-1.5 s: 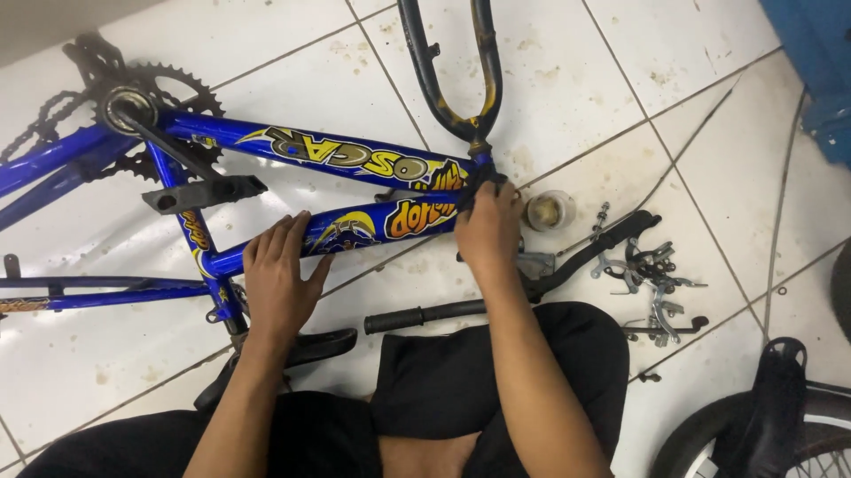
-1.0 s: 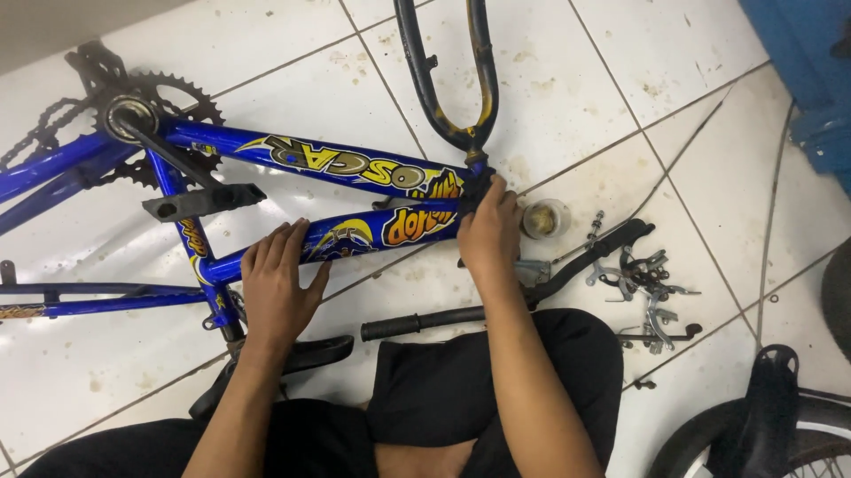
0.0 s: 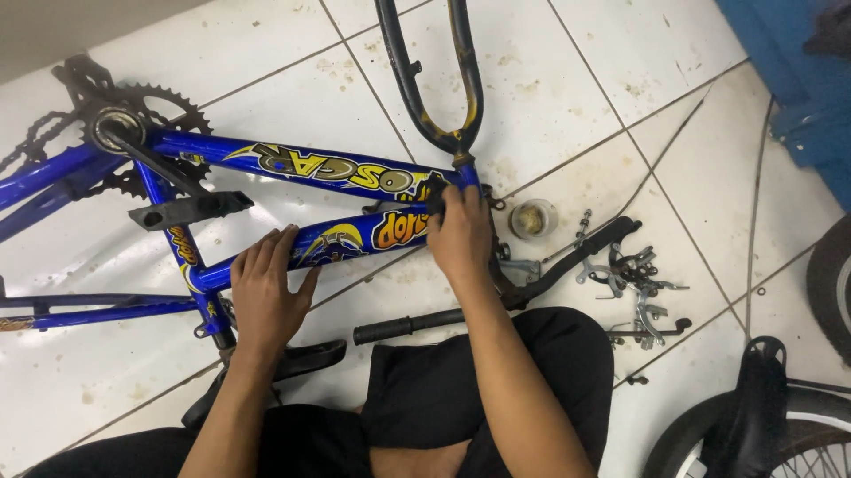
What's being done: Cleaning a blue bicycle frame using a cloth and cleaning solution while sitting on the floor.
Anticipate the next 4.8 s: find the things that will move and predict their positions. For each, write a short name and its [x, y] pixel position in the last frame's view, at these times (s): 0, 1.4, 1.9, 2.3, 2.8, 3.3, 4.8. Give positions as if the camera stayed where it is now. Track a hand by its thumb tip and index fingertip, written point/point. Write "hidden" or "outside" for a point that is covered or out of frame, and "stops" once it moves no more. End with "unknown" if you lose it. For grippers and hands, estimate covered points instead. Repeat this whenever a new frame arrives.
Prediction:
black cleaning cloth: [440, 193] [455, 171] [460, 173] [474, 193] [480, 199] [478, 201] [462, 181]
right hand: [438, 218]/[445, 201] [458, 202]/[459, 170] [450, 207]/[453, 176] [465, 226]/[473, 194] [475, 228]/[472, 196] [473, 230]/[474, 198] [465, 204]/[474, 171]

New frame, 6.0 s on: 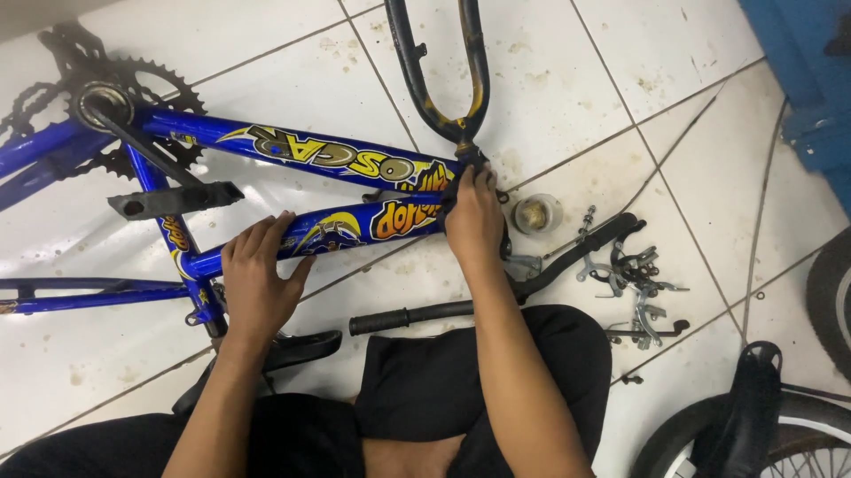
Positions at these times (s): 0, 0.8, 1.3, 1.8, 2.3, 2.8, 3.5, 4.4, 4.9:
black cleaning cloth: [464, 169] [433, 171] [433, 194] [388, 215] [260, 243] [227, 250] [214, 260] [231, 252] [230, 257]
left hand: [310, 261]/[291, 220] [312, 260]/[293, 220] [312, 259]/[293, 217] [263, 303]/[220, 230] [214, 320]/[208, 326] [192, 317]/[204, 320] [186, 315]/[202, 319] [176, 323]/[196, 328] [177, 324]/[193, 327]
right hand: [467, 202]/[472, 170] [437, 210]/[436, 163] [430, 237]/[429, 198] [408, 221]/[393, 198] [281, 257]/[258, 230] [258, 259]/[224, 251] [227, 267]/[207, 272] [220, 287]/[202, 291] [212, 291]/[207, 297]

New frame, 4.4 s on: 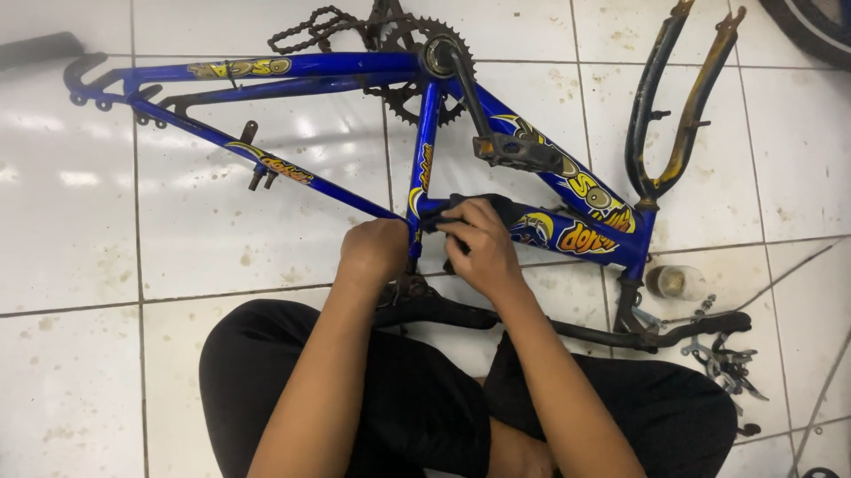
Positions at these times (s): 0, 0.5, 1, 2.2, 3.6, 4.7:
black cleaning cloth: [479, 208] [469, 212] [460, 212] [453, 209] [427, 132] [422, 134]
right hand: [451, 233]/[437, 230] [438, 233]/[430, 236] [425, 229]/[416, 227] [418, 214]/[413, 174] [416, 158]/[417, 119] [429, 163]/[414, 131]

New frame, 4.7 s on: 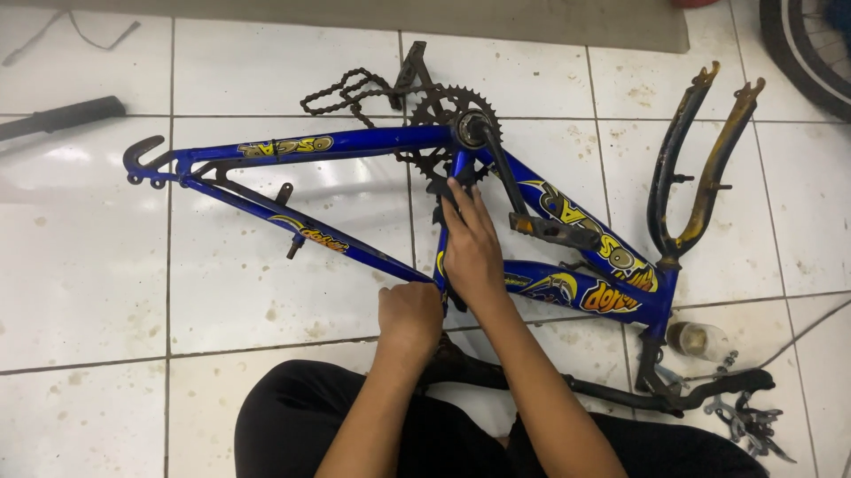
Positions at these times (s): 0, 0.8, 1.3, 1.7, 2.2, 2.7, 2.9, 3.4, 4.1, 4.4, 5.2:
black cleaning cloth: [449, 199] [446, 201] [444, 234] [452, 224] [469, 255] [465, 267] [468, 293] [457, 292] [445, 309] [438, 289] [446, 300]
blue bicycle frame: [449, 216] [450, 214] [453, 213] [452, 213] [450, 211] [452, 217] [451, 218] [448, 233] stops
left hand: [419, 314]/[424, 319] [419, 314]/[424, 317] [419, 311]/[423, 317] [416, 307]/[422, 315] [415, 303]/[419, 310] [410, 304]/[414, 308] [408, 313]/[409, 313] [397, 297]/[390, 284] [395, 306]/[385, 289] [368, 308]/[356, 291] [353, 305]/[332, 284]
right hand: [456, 227]/[442, 196] [448, 216]/[439, 190] [444, 268]/[432, 248] [449, 208]/[457, 175] [442, 291]/[435, 281] [443, 291]/[437, 284] [454, 318]/[452, 309] [438, 318]/[422, 305] [459, 329]/[435, 320] [447, 309]/[423, 302] [456, 301]/[431, 286]

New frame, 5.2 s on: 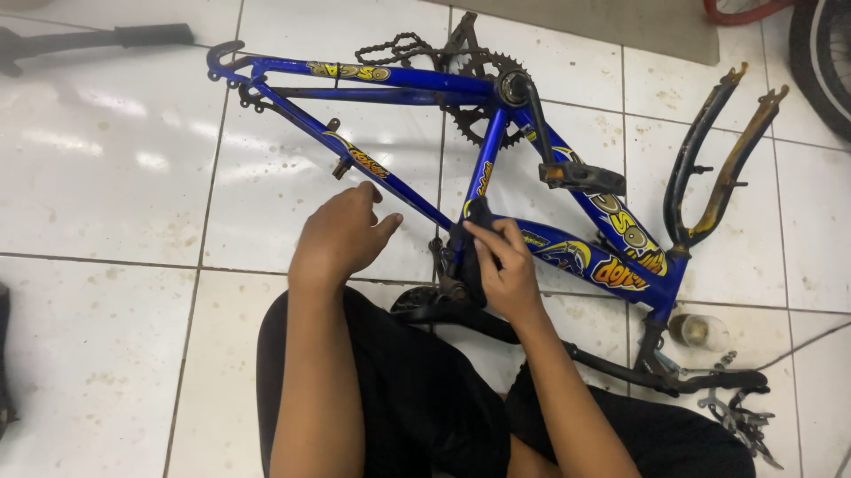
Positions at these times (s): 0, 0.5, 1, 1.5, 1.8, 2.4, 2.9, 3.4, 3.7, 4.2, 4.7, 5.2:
black cleaning cloth: [473, 239] [432, 196] [403, 176] [372, 158] [347, 144] [359, 150] [327, 137] [274, 86] [296, 115] [261, 93] [264, 89] [254, 73]
left hand: [393, 221]/[374, 205] [336, 173]/[336, 181] [333, 169]/[338, 175] [331, 169]/[338, 173] [327, 170]/[333, 170] [325, 168]/[335, 173] [320, 171]/[333, 173] [326, 195]/[339, 201] [321, 187]/[335, 190] [326, 192]/[338, 194] [323, 191]/[336, 200] [322, 177]/[332, 182]
right hand: [482, 242]/[462, 224] [427, 212]/[422, 196] [408, 207]/[400, 188] [388, 179]/[367, 162] [349, 180]/[340, 163] [357, 152]/[369, 128] [324, 143]/[308, 127] [265, 101]/[253, 89] [293, 124]/[280, 110] [253, 89]/[247, 72] [269, 100]/[254, 82] [269, 76]/[253, 48]

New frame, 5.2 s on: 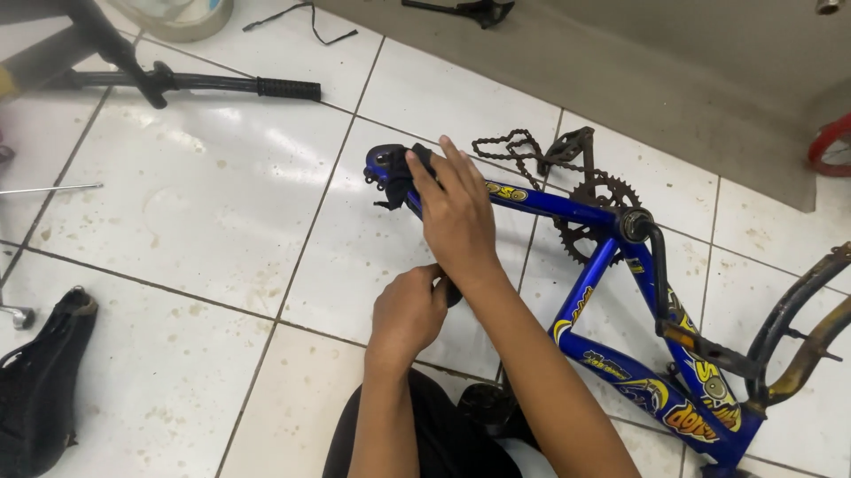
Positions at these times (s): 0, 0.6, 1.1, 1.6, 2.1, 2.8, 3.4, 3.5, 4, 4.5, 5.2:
black cleaning cloth: [404, 175] [436, 191] [455, 200] [448, 200] [493, 243] [518, 243] [544, 239] [523, 245] [560, 244] [550, 237] [555, 243]
left hand: [441, 283]/[442, 281] [449, 282]/[450, 279] [449, 278]/[451, 279] [448, 278]/[452, 281] [457, 253]/[436, 234] [461, 283]/[484, 256] [460, 287]/[482, 263] stops
right hand: [417, 181]/[410, 154] [436, 176]/[423, 158] [440, 199]/[456, 179] [459, 191]/[443, 178] [520, 196]/[515, 177] [556, 219]/[558, 189] [592, 232]/[597, 203] [558, 224]/[559, 191] [604, 234]/[608, 204] [585, 237]/[589, 200] [584, 246]/[604, 207]

